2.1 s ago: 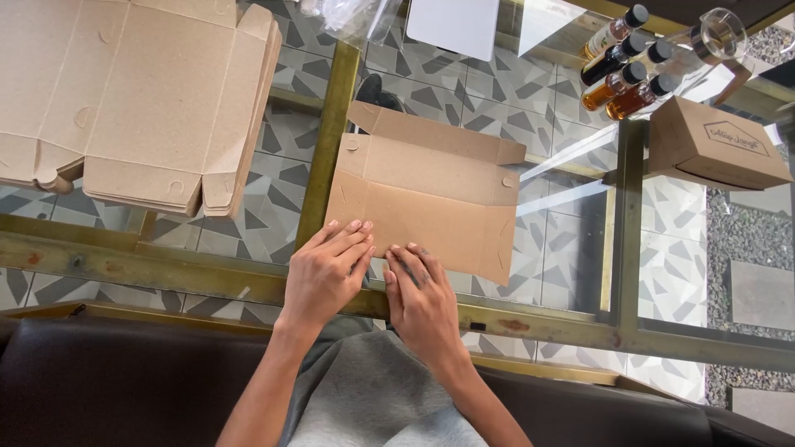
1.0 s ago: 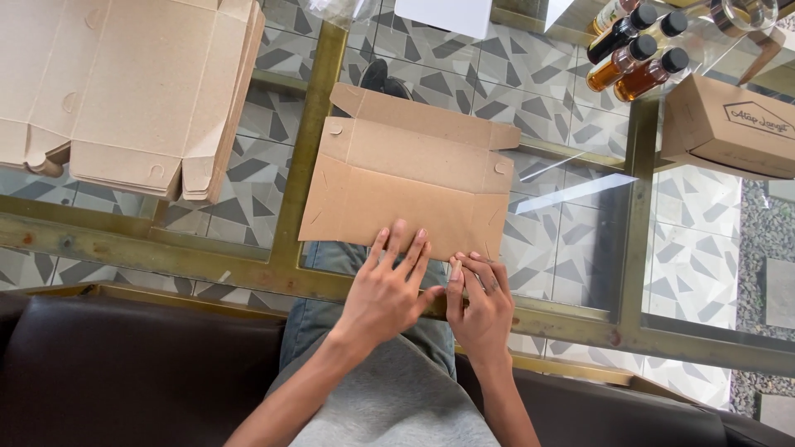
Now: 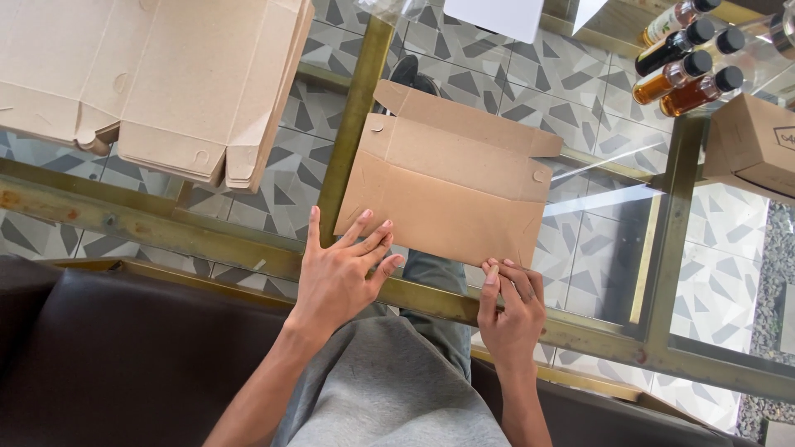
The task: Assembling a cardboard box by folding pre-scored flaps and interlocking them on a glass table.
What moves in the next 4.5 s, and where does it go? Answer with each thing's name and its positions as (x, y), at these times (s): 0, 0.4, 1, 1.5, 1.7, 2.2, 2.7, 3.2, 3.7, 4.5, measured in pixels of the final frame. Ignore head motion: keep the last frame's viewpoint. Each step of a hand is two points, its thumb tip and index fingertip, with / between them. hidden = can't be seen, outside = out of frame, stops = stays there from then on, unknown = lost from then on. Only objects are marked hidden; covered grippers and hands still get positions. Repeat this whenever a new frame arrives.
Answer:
left hand: (401, 260)/(393, 239) (389, 246)/(394, 240) (393, 245)/(400, 237) (395, 245)/(401, 238) (397, 245)/(401, 238) (467, 283)/(476, 261) (431, 263)/(435, 251) (402, 253)/(408, 243) (406, 252)/(412, 245) (413, 247)/(417, 232)
right hand: (496, 274)/(485, 264) (470, 271)/(468, 257) (412, 258)/(414, 246) (473, 271)/(468, 263) (485, 271)/(478, 264) (480, 269)/(477, 265) (486, 266)/(473, 261) (478, 264)/(471, 259) (422, 260)/(421, 250) (467, 257)/(504, 182)

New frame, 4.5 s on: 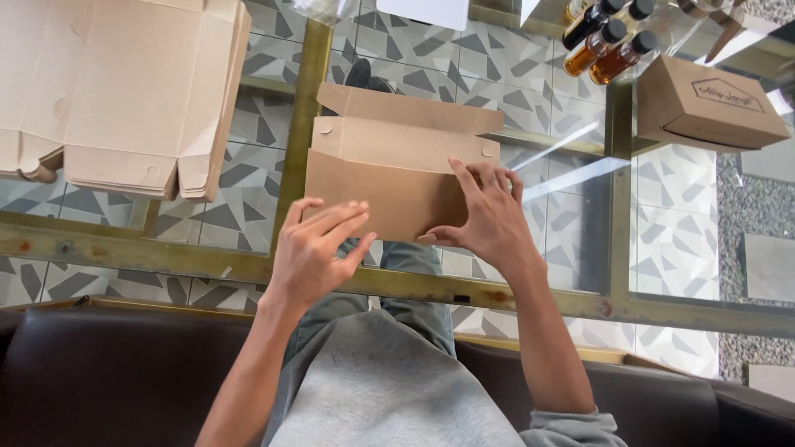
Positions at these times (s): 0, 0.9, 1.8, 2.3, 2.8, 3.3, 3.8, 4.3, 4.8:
brown cardboard box blank: (404, 168) (412, 185) (421, 166) (417, 167) (414, 164) (412, 172) stops
left hand: (371, 232)/(372, 217) (350, 243)/(356, 250) (371, 228)/(363, 215) (388, 96)/(387, 46) (372, 105)/(396, 55) (377, 97)/(405, 71) (390, 112)/(400, 102) (413, 129)/(419, 89) (419, 141)/(420, 89)
right hand: (427, 237)/(451, 161) (490, 267)/(487, 274) (470, 236)/(477, 220) (446, 100)/(468, 66) (440, 106)/(463, 57) (439, 106)/(456, 71) (437, 107)/(443, 104) (427, 118)/(427, 93) (418, 122)/(425, 90)

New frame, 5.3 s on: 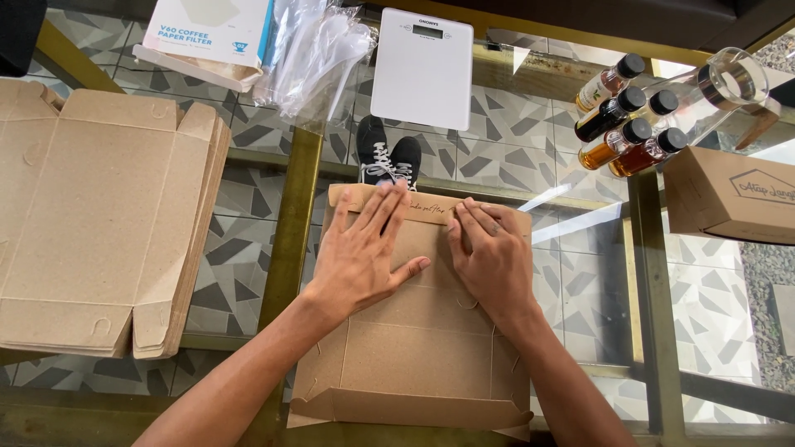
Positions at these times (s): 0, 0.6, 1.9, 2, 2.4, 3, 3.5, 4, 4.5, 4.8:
right hand: (445, 220)/(454, 205) (463, 211)/(466, 207) (457, 221)/(439, 206) (458, 220)/(439, 206) (450, 236)/(439, 212) (436, 233)/(435, 202) (446, 224)/(468, 200) (444, 225)/(468, 203) (428, 240)/(432, 207) (426, 246)/(421, 208)

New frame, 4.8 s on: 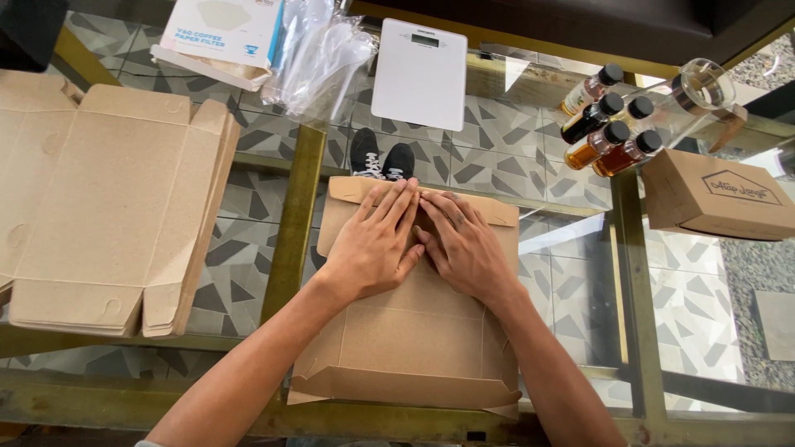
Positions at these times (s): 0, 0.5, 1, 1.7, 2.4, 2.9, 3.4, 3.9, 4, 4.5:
left hand: (425, 251)/(418, 197) (424, 250)/(403, 191) (424, 247)/(389, 187) (413, 246)/(406, 197) (416, 245)/(419, 195) (410, 235)/(397, 191) (412, 234)/(412, 193) (412, 237)/(414, 194) (411, 236)/(410, 193) (409, 234)/(384, 188)
right hand: (422, 237)/(418, 201) (426, 227)/(448, 196) (458, 211)/(475, 201) (442, 220)/(454, 200) (429, 225)/(435, 196) (450, 210)/(459, 199) (434, 225)/(438, 200) (425, 226)/(426, 198) (427, 221)/(428, 198) (462, 209)/(460, 198)

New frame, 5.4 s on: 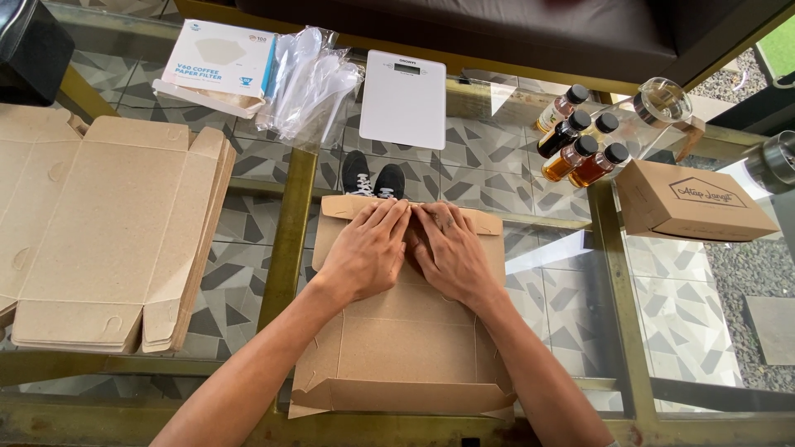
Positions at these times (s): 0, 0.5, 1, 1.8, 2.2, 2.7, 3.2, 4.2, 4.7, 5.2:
left hand: (404, 250)/(410, 213) (401, 248)/(391, 206) (401, 251)/(372, 205) (401, 237)/(397, 205) (402, 239)/(390, 206) (400, 242)/(384, 206) (400, 250)/(418, 217) (423, 253)/(374, 194) (422, 259)/(403, 207) (420, 260)/(404, 206)
right hand: (417, 242)/(414, 212) (435, 226)/(433, 209) (446, 226)/(449, 211) (418, 229)/(425, 206) (428, 220)/(435, 208) (443, 215)/(446, 209) (423, 229)/(421, 211) (436, 222)/(451, 207) (416, 235)/(416, 215) (422, 227)/(421, 209)

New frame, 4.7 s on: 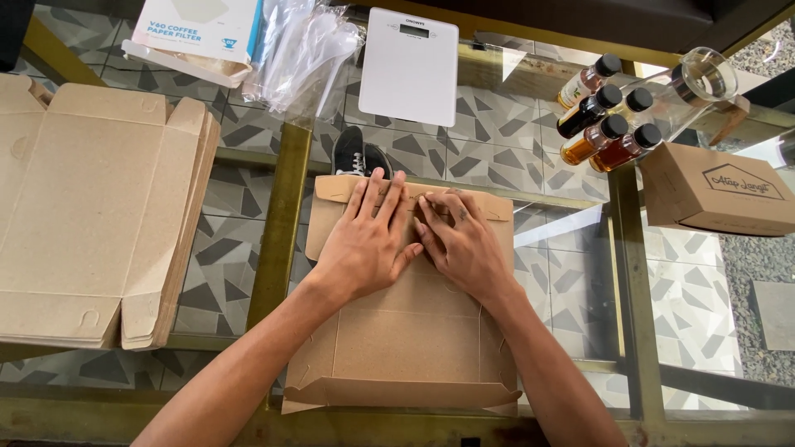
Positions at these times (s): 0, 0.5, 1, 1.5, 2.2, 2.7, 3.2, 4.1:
left hand: (424, 251)/(405, 192) (422, 252)/(406, 191) (421, 249)/(365, 178) (424, 252)/(402, 191) (422, 250)/(403, 191) (422, 249)/(368, 180) (423, 252)/(406, 195) (422, 239)/(374, 178)
right hand: (419, 225)/(419, 202) (425, 216)/(425, 195) (454, 202)/(464, 194) (424, 223)/(426, 198) (428, 213)/(436, 195) (447, 203)/(461, 195) (418, 226)/(424, 200) (438, 210)/(446, 194)

